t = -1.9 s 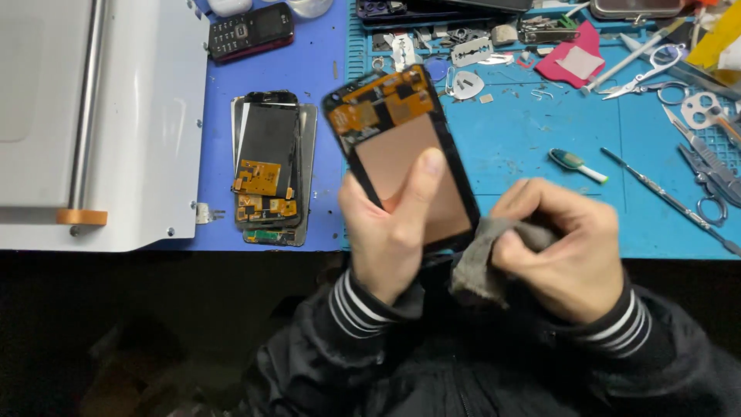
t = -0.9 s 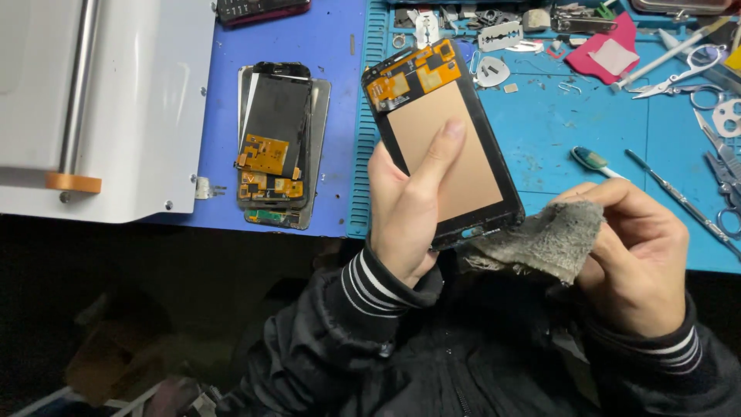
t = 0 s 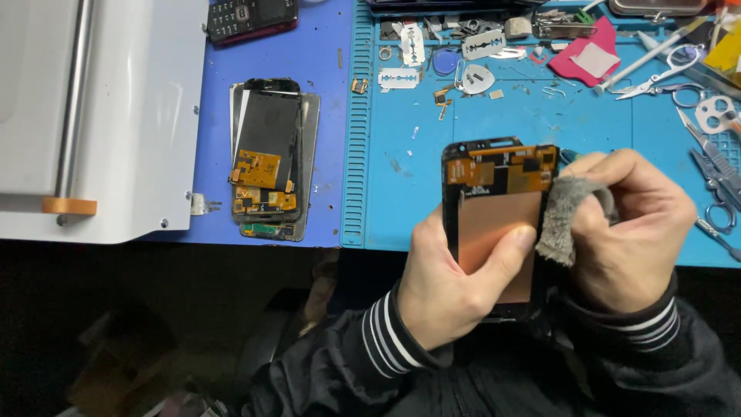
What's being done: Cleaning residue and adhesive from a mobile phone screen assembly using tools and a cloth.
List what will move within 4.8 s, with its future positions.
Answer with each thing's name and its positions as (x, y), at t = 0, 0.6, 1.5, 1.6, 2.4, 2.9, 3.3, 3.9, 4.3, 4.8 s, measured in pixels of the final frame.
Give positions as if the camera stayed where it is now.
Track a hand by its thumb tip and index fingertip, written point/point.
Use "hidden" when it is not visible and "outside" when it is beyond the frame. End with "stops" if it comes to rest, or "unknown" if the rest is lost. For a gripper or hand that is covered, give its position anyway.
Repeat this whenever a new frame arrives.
copper-backed phone screen assembly: (497, 227) (508, 244) (504, 247) (514, 247) (527, 152) (487, 205) (483, 214) (476, 220) (474, 218) (480, 225)
gray frayed cloth: (564, 217) (586, 234) (629, 217) (611, 216) (647, 199) (593, 204) (586, 189) (574, 195) (578, 192) (585, 182)
left hand: (525, 236)/(523, 205) (539, 245)/(541, 217) (528, 254)/(532, 219) (533, 259)/(536, 225) (447, 185)/(460, 117) (534, 198)/(518, 193) (532, 205)/(506, 192) (523, 205)/(498, 197) (523, 205)/(501, 192) (531, 216)/(511, 215)
right hand: (578, 188)/(583, 197) (590, 201)/(591, 203) (664, 182)/(673, 173) (638, 186)/(640, 184) (640, 160)/(650, 168) (603, 186)/(608, 185) (602, 174)/(605, 174) (593, 181)/(599, 183) (591, 174)/(601, 179) (615, 151)/(619, 155)

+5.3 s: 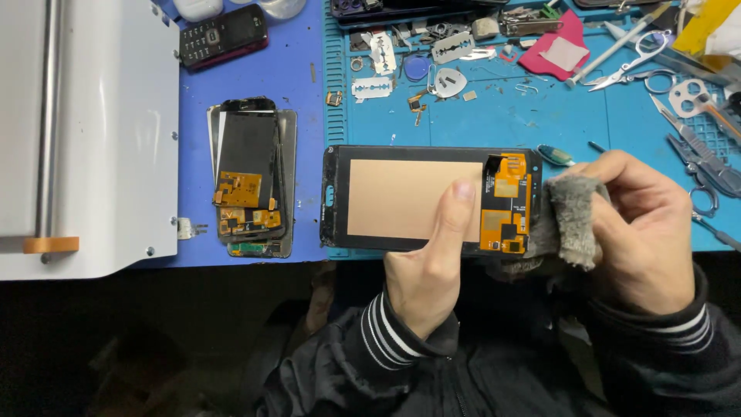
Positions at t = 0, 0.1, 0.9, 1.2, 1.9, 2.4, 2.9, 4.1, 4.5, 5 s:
copper-backed phone screen assembly: (432, 202) (434, 202) (450, 222) (445, 192) (444, 137) (462, 158) (490, 181) (444, 204) (441, 175) (441, 175)
gray frayed cloth: (572, 220) (554, 228) (584, 174) (582, 224) (532, 245) (538, 217) (559, 188) (597, 157) (574, 221) (287, 227)
left hand: (467, 195)/(464, 169) (474, 199)/(464, 179) (500, 218)/(491, 207) (485, 200)/(485, 157) (470, 162)/(470, 137) (481, 177)/(489, 165) (509, 201)/(512, 194) (454, 220)/(401, 136) (540, 251)/(530, 167) (261, 209)/(266, 198)
right hand: (567, 189)/(571, 195) (559, 205)/(561, 202) (606, 142)/(613, 154) (568, 186)/(562, 193) (543, 218)/(538, 218) (550, 202)/(536, 194) (567, 183)/(556, 174) (653, 134)/(645, 125) (652, 181)/(603, 165) outside

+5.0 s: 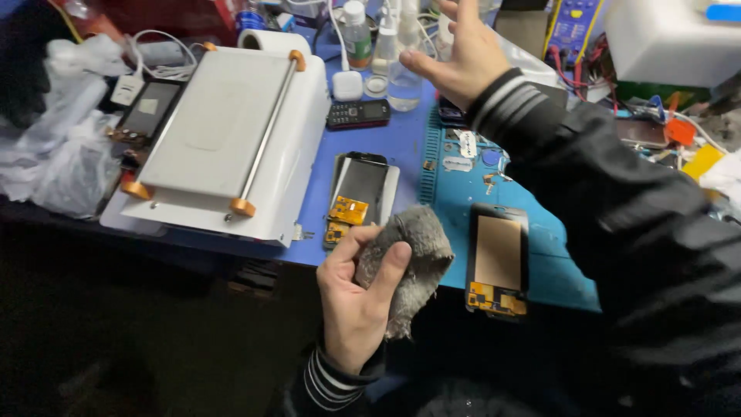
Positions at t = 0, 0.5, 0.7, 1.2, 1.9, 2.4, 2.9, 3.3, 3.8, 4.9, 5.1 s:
copper-backed phone screen assembly: (498, 261) (498, 261) (498, 261) (498, 261) (498, 261) (498, 261) (498, 261) (498, 261) (498, 261) (513, 271) (527, 257)
gray frayed cloth: (411, 264) (371, 279) (372, 274) (380, 284) (360, 276) (419, 264) (646, 301) outside (682, 332) (700, 328) (633, 311)
clear spray bottle: (404, 75) (443, 238) (464, 326) (468, 336) (390, 89) (408, 123) stops
left hand: (403, 247)/(396, 246) (381, 285)/(366, 253) (385, 282)/(365, 250) (390, 295)/(374, 262) (372, 287)/(352, 260) (430, 279)/(412, 249) (623, 343)/(608, 261) outside (699, 378)/(732, 378) (539, 293)/(497, 256) (556, 271)/(516, 244)

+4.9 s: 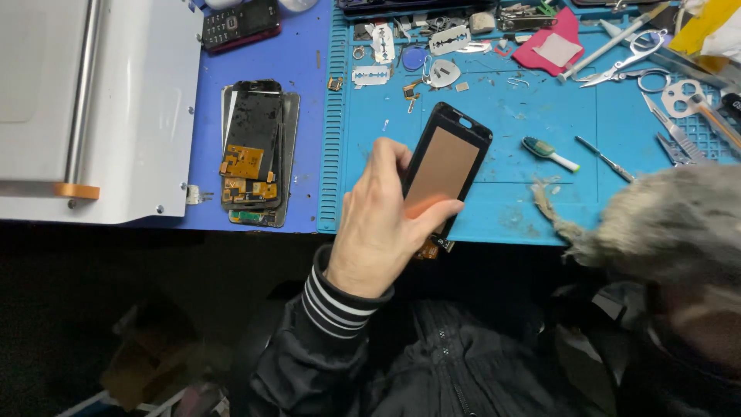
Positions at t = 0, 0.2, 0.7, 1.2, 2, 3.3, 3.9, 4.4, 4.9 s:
copper-backed phone screen assembly: (441, 176) (441, 163) (456, 136) (453, 130) (457, 130) (419, 130) (418, 140) (474, 186) (479, 194)
gray frayed cloth: (660, 220) (575, 213) (533, 207) (528, 230) (532, 227) (497, 218) (486, 208) (546, 133) (548, 148)
left hand: (459, 205)/(407, 165) (453, 188)/(412, 153) (466, 141)/(444, 106) (464, 136)/(436, 108) (467, 140)/(429, 103) (445, 141)/(416, 109) (445, 149)/(420, 121) (489, 191)/(462, 155) (492, 201)/(466, 165)
right hand: (726, 281)/(711, 233) (597, 222)/(617, 207) (537, 192)/(534, 182) (530, 207)/(520, 201) (518, 216)/(525, 216) (501, 208)/(505, 207) (496, 199)/(499, 198) (550, 148)/(547, 142) (550, 157)/(551, 152)

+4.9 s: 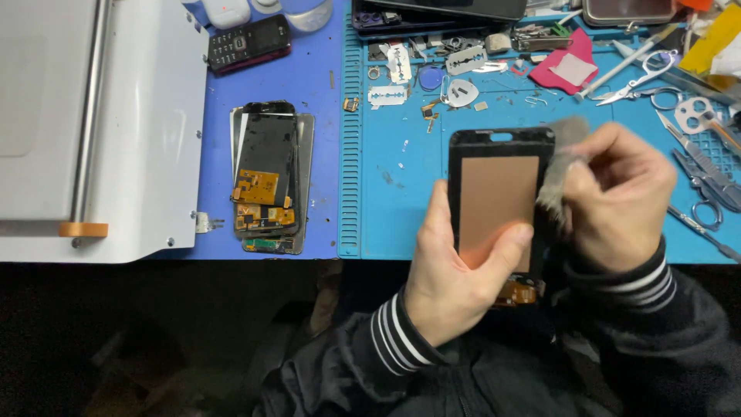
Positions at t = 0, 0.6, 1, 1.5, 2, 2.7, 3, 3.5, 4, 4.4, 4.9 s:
copper-backed phone screen assembly: (498, 215) (494, 220) (465, 197) (435, 160) (466, 188) (415, 153) (406, 150) (430, 155) (493, 210) (494, 232) (468, 254)
gray frayed cloth: (560, 168) (556, 147) (527, 183) (505, 245) (529, 171) (499, 228) (545, 229) (525, 218) (563, 166) (565, 171) (555, 190)
left hand: (519, 225)/(486, 188) (514, 225)/(480, 189) (491, 204)/(461, 175) (460, 165)/(430, 137) (488, 190)/(455, 153) (441, 158)/(410, 129) (421, 146)/(395, 114) (456, 161)/(424, 132) (511, 217)/(482, 181) (512, 246)/(494, 205) (475, 276)/(473, 208)
right hand: (562, 176)/(564, 172) (560, 163)/(560, 160) (531, 190)/(535, 189) (509, 240)/(517, 237) (531, 184)/(532, 181) (507, 236)/(507, 232) (562, 229)/(570, 224) (530, 218)/(531, 213) (557, 175)/(559, 170) (570, 159)/(573, 168) (561, 191)/(569, 185)

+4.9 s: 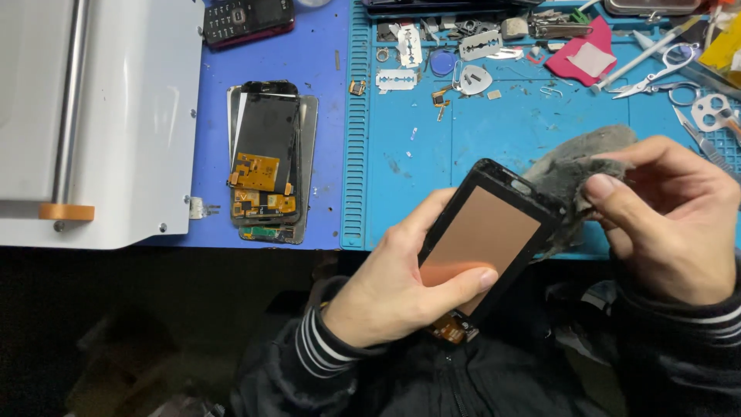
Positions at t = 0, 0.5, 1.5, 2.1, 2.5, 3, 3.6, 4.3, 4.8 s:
copper-backed phone screen assembly: (484, 246) (472, 173) (454, 161) (461, 193) (432, 174) (413, 153) (443, 191) (390, 153) (444, 186)
gray frayed cloth: (573, 180) (568, 188) (560, 200) (578, 146) (546, 186) (542, 206) (554, 169) (508, 229) (552, 201)
left hand: (492, 270)/(490, 197) (333, 163)/(373, 76) (515, 159)/(490, 139) (518, 183)/(508, 175) (493, 170)/(486, 163) (461, 144)/(443, 128) (500, 180)/(486, 170) (451, 148)/(415, 129) (513, 183)/(476, 169)
right hand: (580, 181)/(589, 175) (571, 177)/(590, 158) (566, 196)/(574, 194) (560, 158)/(585, 168) (542, 181)/(563, 189) (563, 196)/(580, 197) (547, 170)/(564, 180) (528, 220)/(539, 221) (542, 199)/(560, 189)

